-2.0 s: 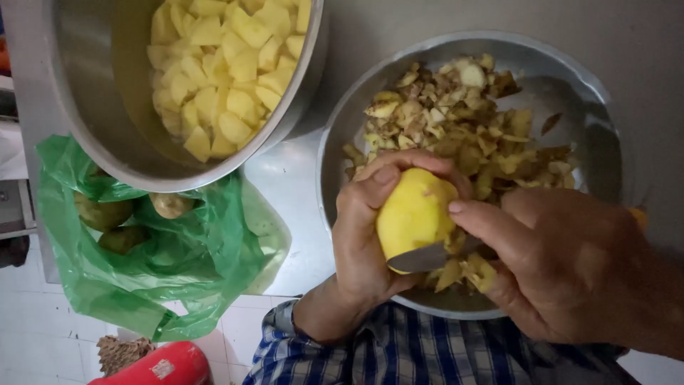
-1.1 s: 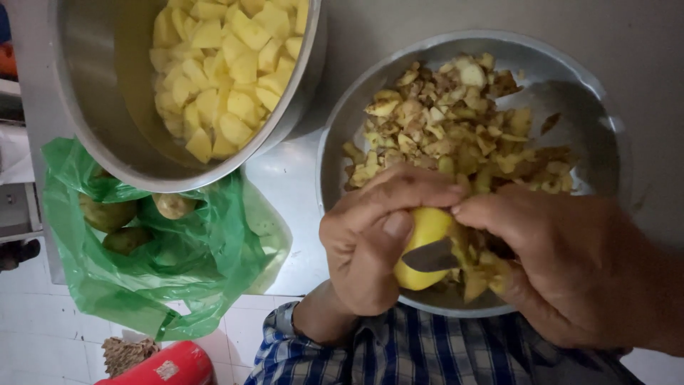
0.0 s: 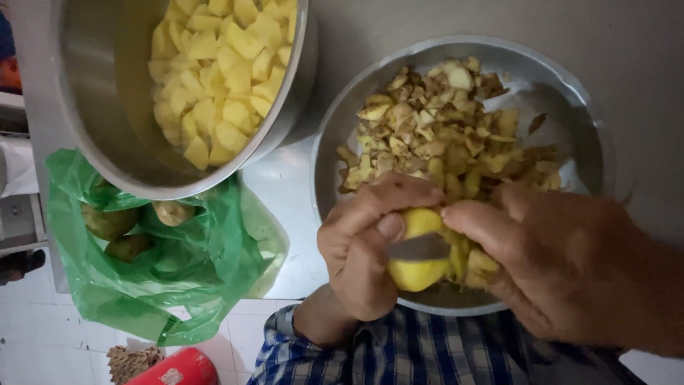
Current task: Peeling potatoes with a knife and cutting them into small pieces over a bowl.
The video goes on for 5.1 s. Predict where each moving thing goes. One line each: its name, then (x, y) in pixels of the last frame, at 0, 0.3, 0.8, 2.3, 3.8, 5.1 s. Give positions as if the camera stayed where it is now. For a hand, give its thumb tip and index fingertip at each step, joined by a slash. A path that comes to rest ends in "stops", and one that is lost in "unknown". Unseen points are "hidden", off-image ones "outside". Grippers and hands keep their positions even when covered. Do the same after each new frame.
knife with yellow handle: (470, 246) (491, 167) (489, 164) (570, 215) (538, 226) (462, 253)
peeled potato: (419, 248) (399, 250) (401, 278) hidden (370, 206) (357, 238)
left hand: (394, 220)/(432, 202) (381, 205)/(433, 204) (385, 235)/(428, 219) (483, 250)/(493, 177) (314, 166)/(377, 157) (261, 162)/(344, 189)
right hand: (484, 265)/(459, 217) (506, 196)/(489, 127) (509, 200)/(496, 128) (581, 240)/(550, 140) (528, 257)/(514, 218) (451, 287)/(476, 249)

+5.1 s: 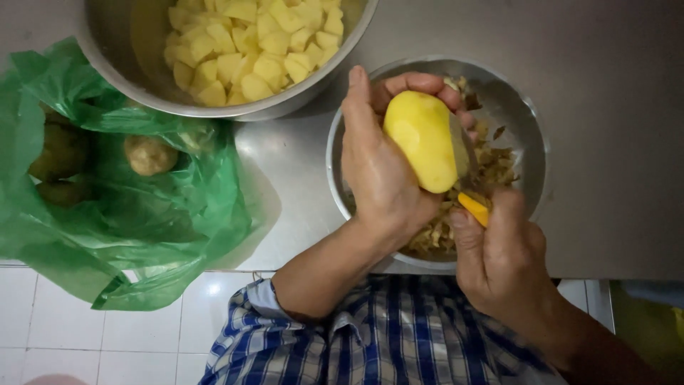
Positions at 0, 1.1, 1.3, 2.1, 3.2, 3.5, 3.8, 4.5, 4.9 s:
knife with yellow handle: (468, 195) (472, 214) (469, 216) (440, 224) (430, 214) (489, 160) (495, 142) (491, 127) (481, 175)
peeled potato: (425, 141) (450, 161) (450, 164) (423, 195) (449, 170) (486, 122) (504, 112) (436, 141) (444, 107)
peeled potato half: hidden hidden hidden hidden hidden hidden hidden (476, 113) (472, 133)
left hand: (356, 70)/(436, 91) (380, 87)/(464, 109) (388, 85)/(473, 110) (441, 164)/(453, 188) (441, 101)/(454, 136) (519, 117)/(490, 89) (545, 79)/(520, 111) (451, 124)/(448, 121) (432, 8)/(474, 57)
right hand: (459, 221)/(476, 195) (460, 227)/(490, 207) (455, 227)/(484, 215) (434, 245)/(445, 228) (413, 226)/(407, 223) (475, 171)/(493, 112) (487, 152)/(500, 104) (479, 144)/(476, 128) (474, 197)/(484, 184)

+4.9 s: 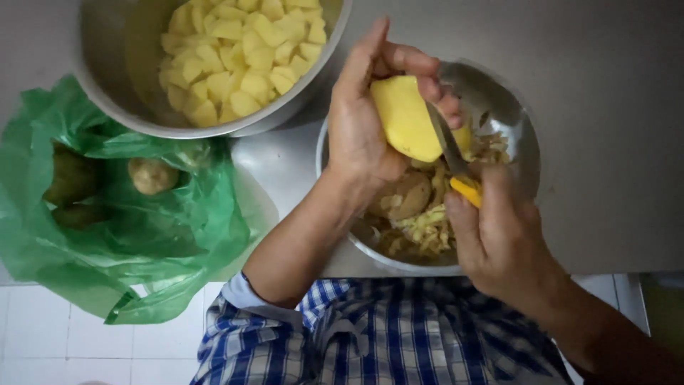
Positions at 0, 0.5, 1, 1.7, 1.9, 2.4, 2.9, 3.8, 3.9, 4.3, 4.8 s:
knife with yellow handle: (463, 179) (452, 189) (446, 191) (417, 171) (409, 167) (406, 156) (462, 150) (419, 159) (409, 178) (387, 184) (366, 184)
peeled potato: (408, 118) (396, 138) (395, 145) (373, 131) (356, 122) (378, 110) (398, 145) (354, 143) (353, 144) (331, 152) (325, 153)
peeled potato wedge: hidden hidden hidden hidden hidden hidden (457, 115) (476, 106) stops
left hand: (385, 23)/(432, 67) (321, 18)/(390, 110) (315, 25)/(393, 117) (272, 15)/(378, 99) (263, 5)/(373, 84) (349, 38)/(390, 54) (425, 158)/(444, 103) (329, 119)/(372, 92) (323, 119)/(366, 96) (312, 175)/(349, 118) (306, 152)/(325, 118)
right hand: (456, 202)/(467, 187) (443, 216)/(462, 191) (430, 202)/(455, 193) (400, 179)/(419, 132) (392, 183)/(393, 147) (395, 169)/(403, 147) (460, 178)/(450, 119) (414, 183)/(412, 141) (409, 204)/(411, 172) (387, 210)/(405, 197) (370, 203)/(380, 192)

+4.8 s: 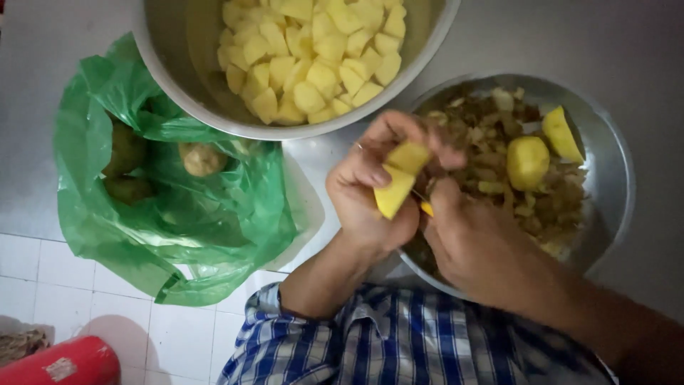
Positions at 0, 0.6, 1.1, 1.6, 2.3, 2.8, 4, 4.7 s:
knife with yellow handle: (424, 204) (557, 152) (678, 153) outside (519, 193) (517, 192) outside (570, 202)
peeled potato: (400, 179) (359, 122) (328, 80) stops
peeled potato half: (527, 163) (527, 163) hidden hidden (490, 126) (514, 139) outside (542, 196)
left hand: (387, 183)/(417, 152) (347, 37)/(342, 31) (541, 141)/(525, 120) (547, 189)/(538, 164) (483, 52)/(507, 80) (491, 56)/(527, 96) (496, 91)/(614, 72) (494, 68)/(593, 48)
right hand: (426, 226)/(439, 215) (535, 180)/(528, 177) (642, 167)/(645, 180) (658, 182)/(657, 199) (508, 217)/(523, 210) (506, 205)/(524, 190) outside/(660, 209) (532, 253)/(514, 236)

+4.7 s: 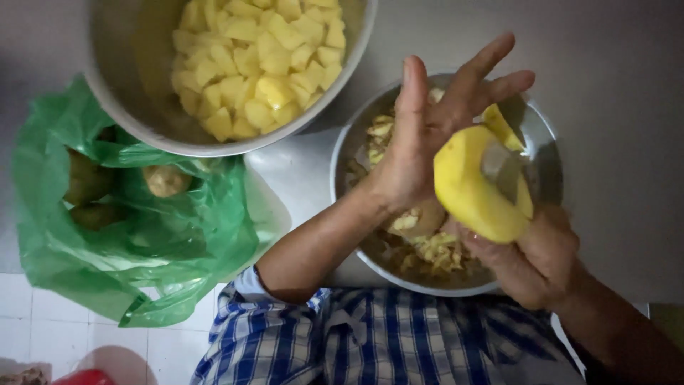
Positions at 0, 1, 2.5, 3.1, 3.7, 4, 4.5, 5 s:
knife with yellow handle: (504, 187) (485, 195) (508, 155) (536, 135) (463, 201) (433, 219) (429, 222) (377, 76)
peeled potato half: (481, 184) (478, 154) (455, 201) (406, 132) (382, 159) (385, 179) (393, 196) (274, 74)
slim peeled potato wedge: hidden hidden (487, 215) (478, 155) stops
left hand: (405, 67)/(509, 40) (501, 155)/(479, 105) (496, 200)/(520, 188) (419, 79)/(451, 85) (331, 89)/(407, 112) (324, 85)/(420, 154) (330, 85)/(429, 202) (209, 27)/(236, 31)
right hand: (473, 239)/(461, 225) (469, 206)/(483, 143) (482, 199)/(486, 173) (514, 157)/(513, 137) (451, 226)/(447, 200) (425, 242)/(424, 197) (425, 242)/(436, 220) (350, 106)/(352, 90)

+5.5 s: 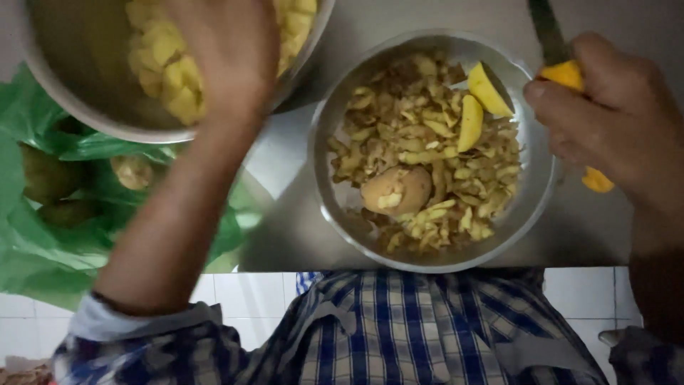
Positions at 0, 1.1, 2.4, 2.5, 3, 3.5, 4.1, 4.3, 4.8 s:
knife with yellow handle: (559, 66) (638, 103) (537, 125) (527, 125) (453, 144) (451, 168) (445, 122) (437, 115) (592, 98)
slim peeled potato wedge: (470, 123) (471, 125) (422, 78) (406, 72) (399, 90) (381, 124) (360, 120) (358, 117) (209, 54)
left hand: (374, 2)/(373, 4) (474, 123)/(500, 87) (418, 54)/(461, 36) (405, 51)/(458, 48) (373, 41)/(454, 41) (356, 30)/(457, 101) (295, 61)/(351, 86) (293, 57)/(351, 77) outside/(211, 2)
right hand: (527, 92)/(560, 108) (618, 113)/(605, 98) (497, 138)/(493, 124) (496, 143)/(494, 120) (437, 159)/(445, 141) (433, 191)/(445, 195) (412, 148)/(409, 140) (383, 140)/(401, 115) (543, 115)/(561, 105)

